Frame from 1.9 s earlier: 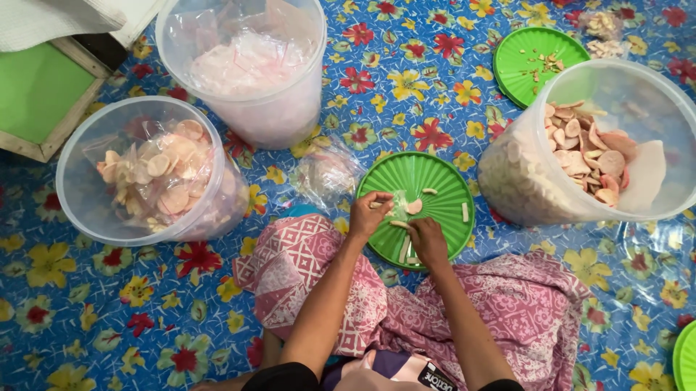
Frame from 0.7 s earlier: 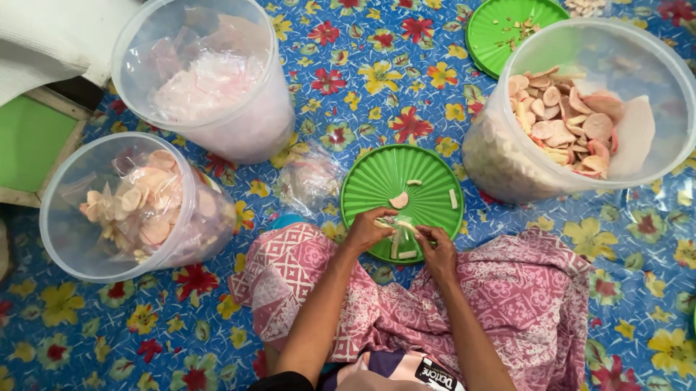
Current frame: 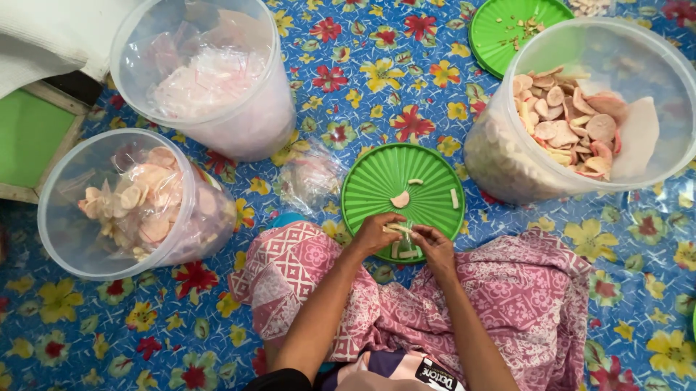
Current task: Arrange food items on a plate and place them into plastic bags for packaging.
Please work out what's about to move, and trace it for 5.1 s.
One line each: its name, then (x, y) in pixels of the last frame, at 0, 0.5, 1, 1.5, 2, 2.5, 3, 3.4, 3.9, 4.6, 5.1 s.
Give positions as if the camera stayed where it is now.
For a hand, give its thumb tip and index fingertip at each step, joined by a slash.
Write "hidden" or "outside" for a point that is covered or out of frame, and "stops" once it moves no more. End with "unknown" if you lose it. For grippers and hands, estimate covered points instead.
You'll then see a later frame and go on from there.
small clear plastic bag: (401, 232) (404, 232) (401, 236) (402, 235) (403, 236) (402, 241) (400, 237) (347, 201) (143, 198) (136, 196) (136, 196)
left hand: (402, 239)/(407, 219) (399, 232)/(404, 213) (399, 236)/(402, 227) (401, 235)/(400, 219) (400, 226)/(402, 221) (404, 232)/(402, 231) (400, 224)/(397, 229) (345, 208)/(343, 204) (172, 202)/(152, 194) (319, 181)/(314, 172) (323, 169)/(321, 167)
right hand: (410, 234)/(415, 225) (419, 232)/(421, 229) (418, 234)/(420, 231) (411, 236)/(419, 223) (406, 237)/(410, 225) (404, 238)/(406, 240) (408, 238)/(411, 243) (423, 233)/(420, 232) (422, 233)/(421, 232) (417, 232)/(418, 229) (414, 231)/(414, 230)

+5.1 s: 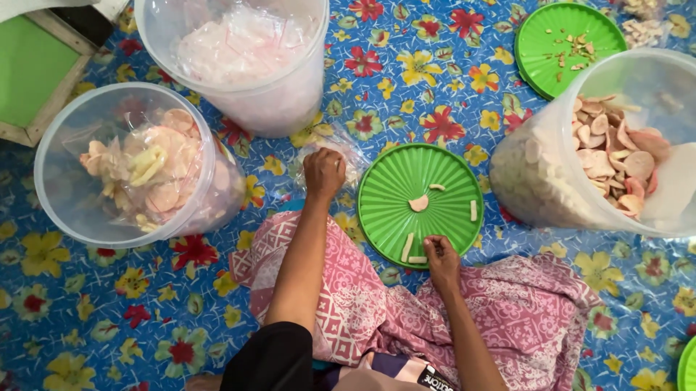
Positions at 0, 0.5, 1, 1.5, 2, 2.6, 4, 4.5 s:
small clear plastic bag: (328, 161) (309, 156) (404, 248) (415, 239) (428, 239) (427, 242) (417, 254) (421, 254)
left hand: (343, 161)/(342, 159) (277, 148)/(282, 149) (403, 224)/(402, 224) (348, 183)/(352, 185) (383, 200)/(372, 186) (362, 187)/(360, 192) (423, 243)/(420, 239) (419, 243)/(412, 241)
right hand: (427, 240)/(427, 239) (429, 240)/(429, 238) (437, 244)/(428, 233) (441, 241)/(438, 241) (448, 242)/(443, 243) (447, 242)/(443, 241) (418, 246)/(422, 245) (429, 244)/(431, 244)

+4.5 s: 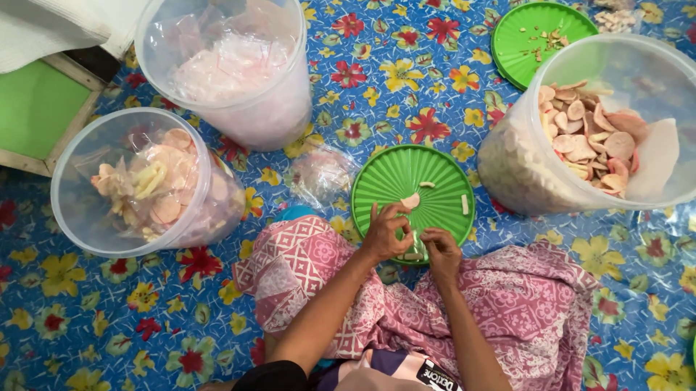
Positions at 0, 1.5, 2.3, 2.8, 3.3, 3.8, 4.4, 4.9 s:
small clear plastic bag: (414, 245) (409, 245) (397, 222) (405, 237) (411, 240) (409, 239) (414, 237) (416, 235)
pale yellow cracker stick: (402, 246) (402, 246) (407, 233) (416, 237) (411, 236) (408, 236) (414, 230) (411, 229)
left hand: (411, 235)/(403, 234) (405, 241)/(405, 231) (389, 217)/(389, 210) (396, 229)/(397, 223) (406, 238)/(407, 228) (406, 238)/(407, 223) stops
right hand: (422, 237)/(424, 236) (411, 245)/(409, 234) (405, 240)/(411, 230) (421, 240)/(421, 233) (416, 245)/(421, 237) (418, 241)/(419, 236) (426, 234)/(428, 229) (428, 235)/(428, 231)

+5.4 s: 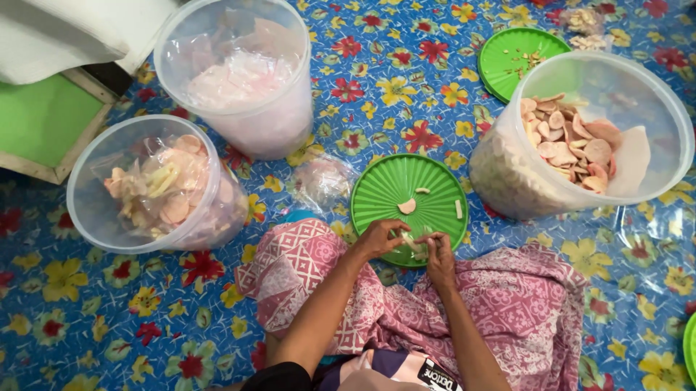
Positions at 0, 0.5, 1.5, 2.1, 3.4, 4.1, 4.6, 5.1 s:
small clear plastic bag: (414, 241) (412, 236) (416, 239) (406, 222) (410, 236) (405, 225) stops
pale yellow cracker stick: (421, 256) (421, 256) (421, 256) (423, 251) (411, 238) (400, 228) stops
pale yellow cracker stick: (459, 209) (459, 209) (459, 209) (459, 209) (459, 209) (459, 209) (453, 208) (425, 231)
left hand: (404, 241)/(411, 230) (403, 226)/(404, 216) (408, 239)/(410, 229) (395, 226)/(398, 216) (407, 242)/(413, 225) (400, 230)/(402, 217) stops
right hand: (429, 239)/(428, 237) (427, 237)/(431, 234) (426, 237)/(430, 232) (424, 257)/(426, 249) (425, 235)/(424, 229) (454, 223)/(463, 209) (454, 218)/(459, 212) (429, 240)/(432, 233)

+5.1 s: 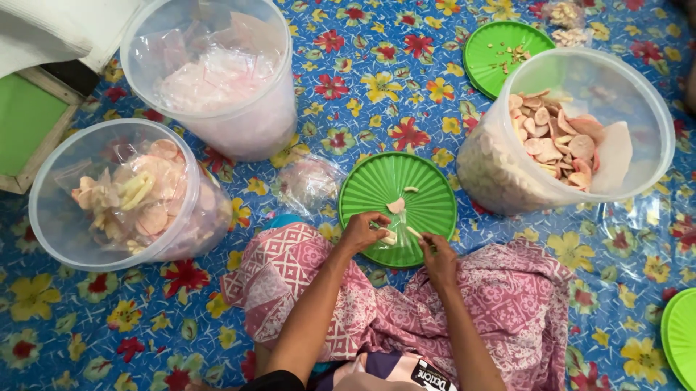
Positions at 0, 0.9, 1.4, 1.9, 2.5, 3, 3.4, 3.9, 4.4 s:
small clear plastic bag: (394, 229) (397, 242) (398, 237) (388, 215) (392, 221) (398, 240) (398, 246) (397, 244) (397, 239)
pale yellow cracker stick: (414, 232) (402, 239) (398, 236) (381, 213) (383, 215) hidden hidden hidden hidden
short curved cracker stick: (411, 189) (411, 189) (411, 189) (411, 187) (413, 217) (409, 236) (403, 240) hidden hidden
left hand: (388, 235)/(390, 221) (393, 247)/(398, 229) (397, 243)/(401, 216) (384, 217)/(381, 198) (387, 221)/(387, 201) (393, 237)/(396, 218) (396, 248)/(401, 228) (396, 243)/(397, 235) (398, 240)/(398, 230)
right hand: (419, 241)/(421, 234) (416, 241)/(413, 237) (412, 239)/(410, 237) (419, 199)/(418, 190) (414, 223)/(420, 213) (411, 240)/(416, 232) (408, 244)/(413, 236) (406, 242)/(410, 237) (401, 240)/(402, 236)

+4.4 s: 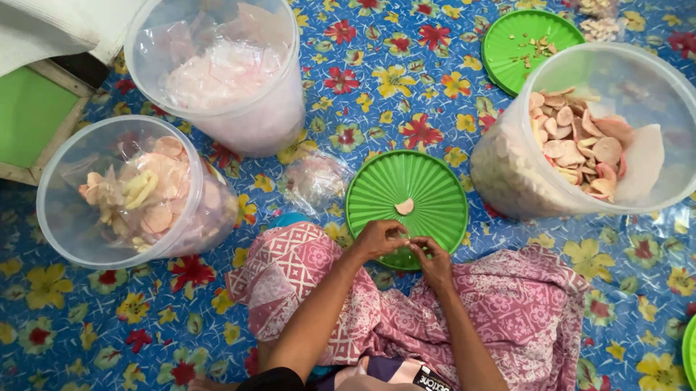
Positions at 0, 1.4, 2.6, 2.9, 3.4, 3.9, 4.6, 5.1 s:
small clear plastic bag: (405, 243) (393, 253) (116, 197) stops
clear bucket of loose crackers: (584, 133) (584, 133) (584, 133) (584, 133) (592, 135) (584, 154) (531, 159) (520, 158)
left hand: (405, 245)/(407, 234) (401, 235)/(397, 240) (350, 196)/(356, 210) (383, 230)/(386, 214) (387, 232)/(389, 221) (486, 176)/(459, 153) (451, 199)/(429, 165) (510, 229)/(520, 188)
right hand: (409, 245)/(411, 240) (417, 245)/(419, 252) (427, 239)/(422, 246) (458, 243)/(460, 230) (632, 201)/(647, 188) (618, 234)/(669, 210) (609, 209)/(643, 184) (570, 217)/(613, 181)

